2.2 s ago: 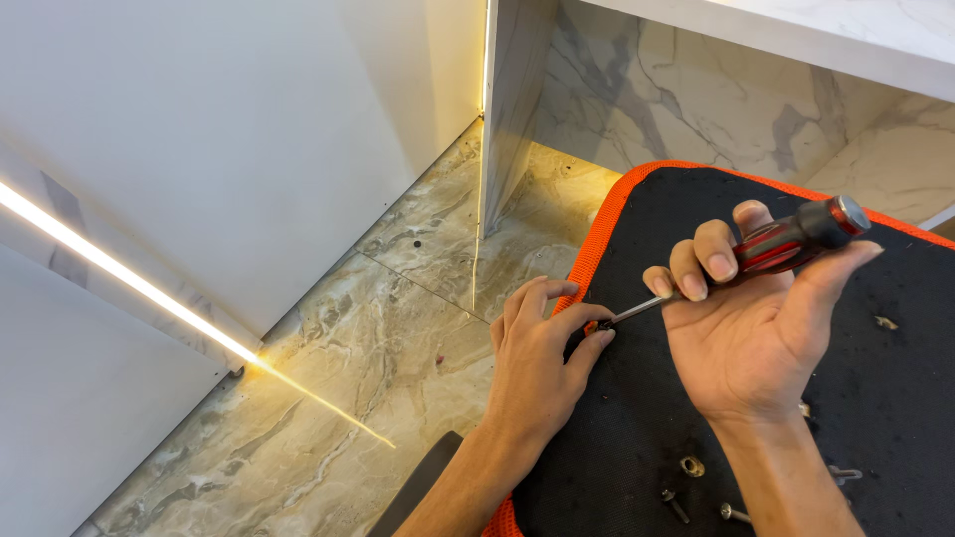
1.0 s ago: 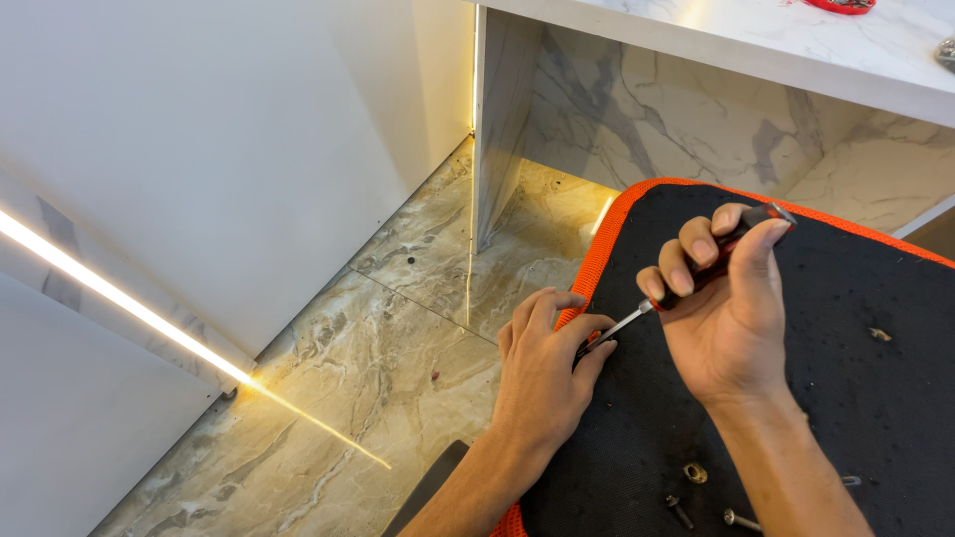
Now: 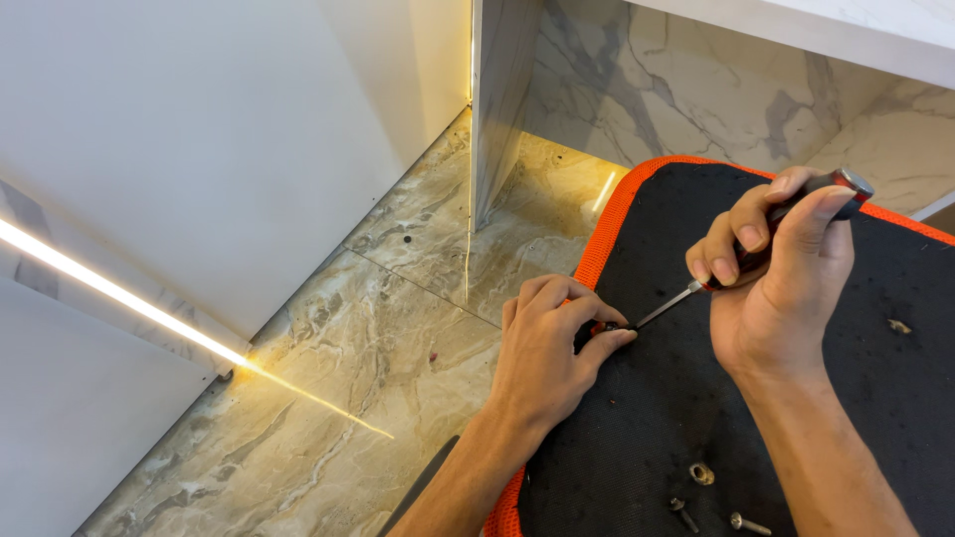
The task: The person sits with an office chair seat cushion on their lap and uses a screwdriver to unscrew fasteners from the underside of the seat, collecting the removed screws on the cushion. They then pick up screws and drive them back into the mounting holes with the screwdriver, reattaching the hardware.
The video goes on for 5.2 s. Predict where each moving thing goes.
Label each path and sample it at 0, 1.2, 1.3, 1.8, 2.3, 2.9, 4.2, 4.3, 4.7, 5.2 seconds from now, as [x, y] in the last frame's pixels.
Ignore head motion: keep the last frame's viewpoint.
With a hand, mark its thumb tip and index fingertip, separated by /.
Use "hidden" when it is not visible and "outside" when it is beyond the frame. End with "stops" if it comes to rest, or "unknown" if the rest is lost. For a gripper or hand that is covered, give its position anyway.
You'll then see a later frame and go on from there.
red and black screwdriver: [758, 255] [720, 236] [717, 239] [728, 247] [708, 237] [707, 230] [733, 247] [735, 249] [748, 254] [733, 264]
small dark metal screw: [625, 328] [601, 334] stops
right hand: [845, 203]/[771, 220] [783, 215]/[745, 161] [775, 221]/[745, 165] [789, 237]/[759, 176] [788, 233]/[689, 194] [824, 225]/[701, 244] [824, 251]/[716, 249] [830, 247]/[716, 258] [834, 251]/[724, 265] [814, 246]/[704, 273]

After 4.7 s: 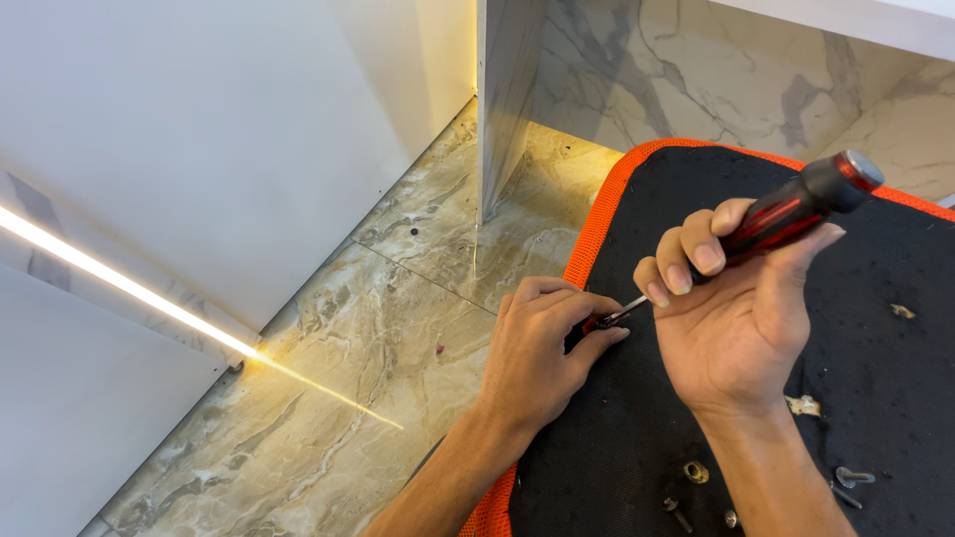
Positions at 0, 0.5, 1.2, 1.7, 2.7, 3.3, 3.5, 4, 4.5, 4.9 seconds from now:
red and black screwdriver: [751, 239] [735, 249] [739, 260] [733, 256] [746, 260] [752, 253] [755, 265] [752, 249] [734, 254] [740, 251]
right hand: [840, 234]/[725, 250] [819, 229]/[705, 259] [848, 243]/[706, 265] [845, 263]/[713, 251] [864, 263]/[736, 253] [870, 257]/[748, 243] [857, 235]/[731, 270] [883, 248]/[738, 261] [859, 227]/[711, 249] [858, 238]/[724, 225]

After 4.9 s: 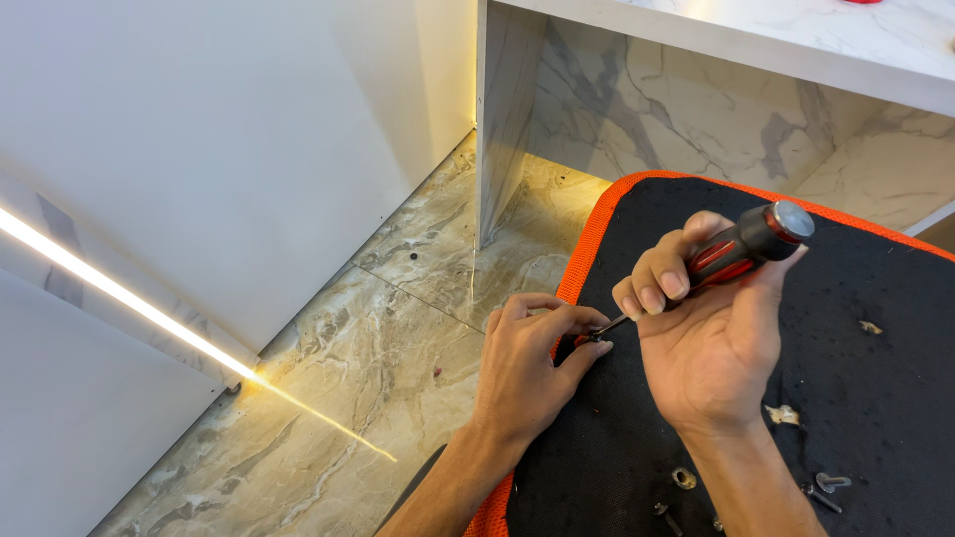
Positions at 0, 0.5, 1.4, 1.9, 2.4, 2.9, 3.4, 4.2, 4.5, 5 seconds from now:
left hand: [608, 350]/[601, 321] [607, 349]/[598, 297] [606, 352]/[594, 314] [606, 350]/[598, 323] [605, 350]/[596, 322] [606, 351]/[594, 323] [607, 350]/[595, 325] [606, 350]/[596, 324] [605, 350]/[589, 330] [608, 352]/[591, 330]
right hand: [810, 251]/[695, 242] [821, 263]/[696, 250] [817, 254]/[704, 234] [815, 253]/[700, 256] [817, 251]/[702, 258] [807, 259]/[717, 247] [812, 242]/[700, 261] [789, 258]/[693, 246] [783, 253]/[701, 242] [816, 246]/[697, 267]

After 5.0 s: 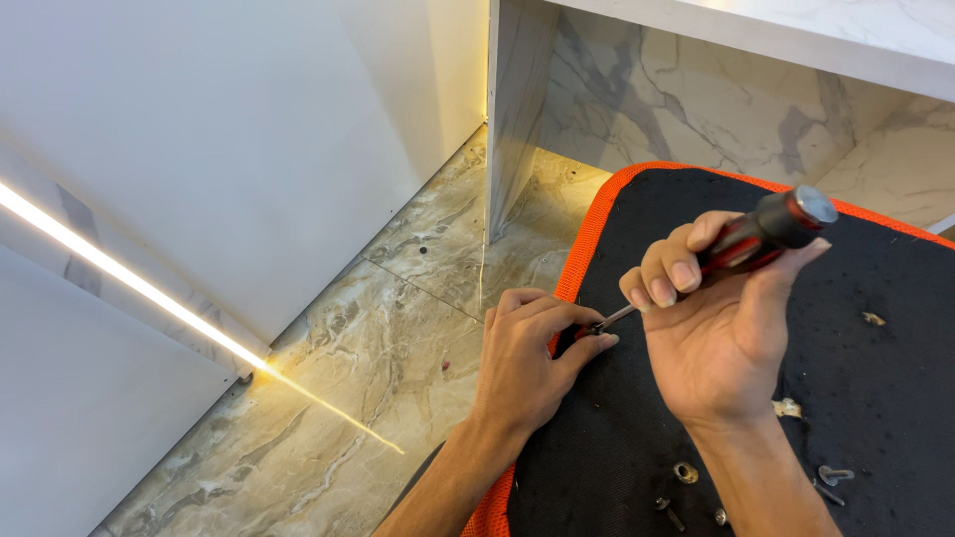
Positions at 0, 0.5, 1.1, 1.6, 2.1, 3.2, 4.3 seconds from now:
right hand: [826, 239]/[702, 261] [828, 245]/[701, 261] [813, 238]/[692, 265] [826, 248]/[698, 249] [841, 247]/[706, 270] [844, 251]/[705, 239] [858, 257]/[711, 241]

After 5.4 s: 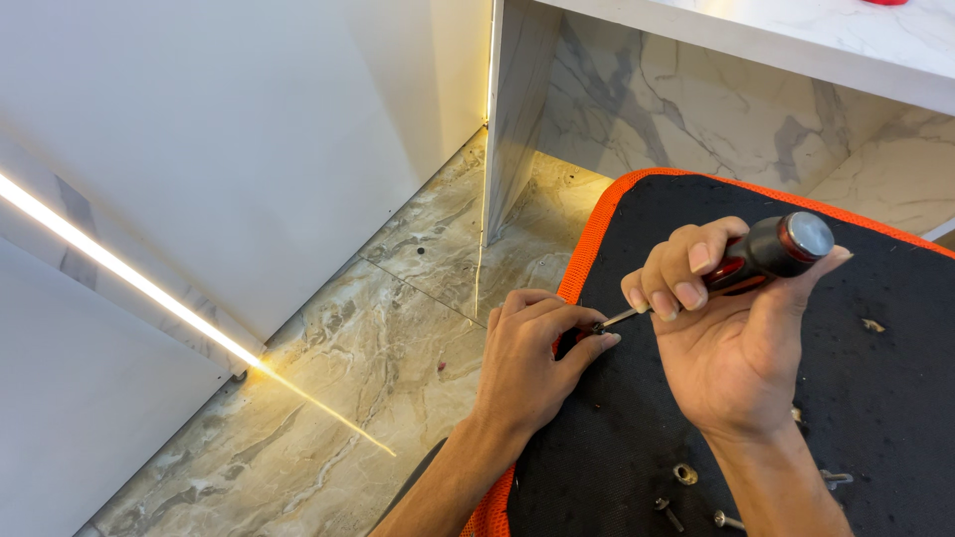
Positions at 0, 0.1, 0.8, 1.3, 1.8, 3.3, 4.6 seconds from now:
red and black screwdriver: [722, 273] [712, 269] [722, 269] [728, 275] [738, 279] [762, 288] [802, 306]
right hand: [857, 263]/[704, 285] [868, 280]/[706, 257] [868, 266]/[713, 275] [859, 262]/[714, 287] [919, 273]/[726, 274] [925, 277]/[757, 299] outside/[859, 273]

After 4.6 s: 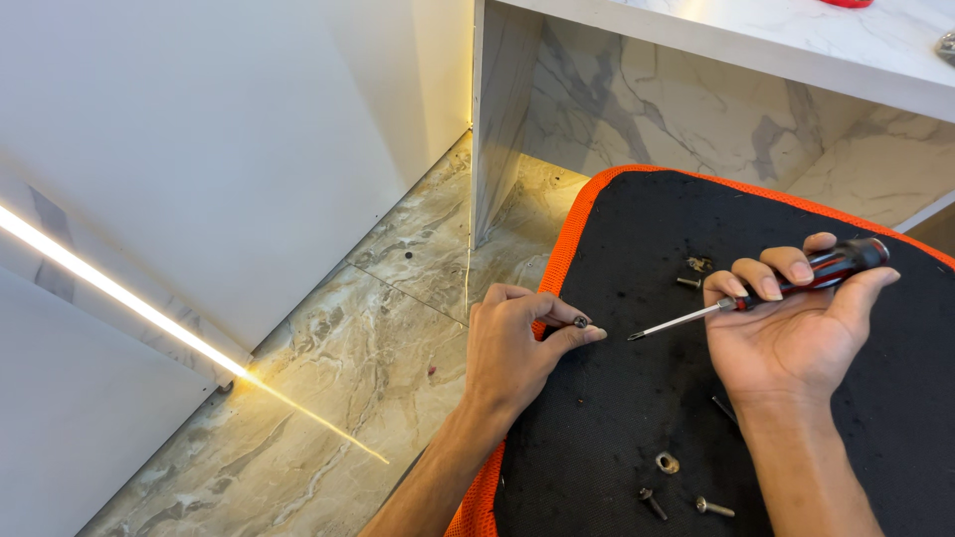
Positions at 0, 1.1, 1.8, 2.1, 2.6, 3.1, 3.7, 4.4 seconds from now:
red and black screwdriver: [768, 291] [770, 342] [772, 342] [783, 340] [794, 345] [805, 345] [798, 343] [794, 343]
small dark metal screw: [580, 321] [589, 330] [593, 315] [599, 316] [610, 317] [611, 306] [611, 304] [601, 305]
left hand: [598, 334]/[579, 324] [609, 344]/[595, 331] [603, 324]/[599, 308] [612, 321]/[614, 302] [624, 324]/[612, 313] [608, 309]/[627, 301] [611, 315]/[622, 298] [617, 323]/[627, 310]
right hand: [912, 275]/[818, 257] [860, 282]/[786, 283] [862, 302]/[809, 292] [909, 312]/[821, 291] [896, 307]/[836, 295] [951, 319]/[851, 295] [941, 307]/[842, 291] [936, 306]/[840, 294]

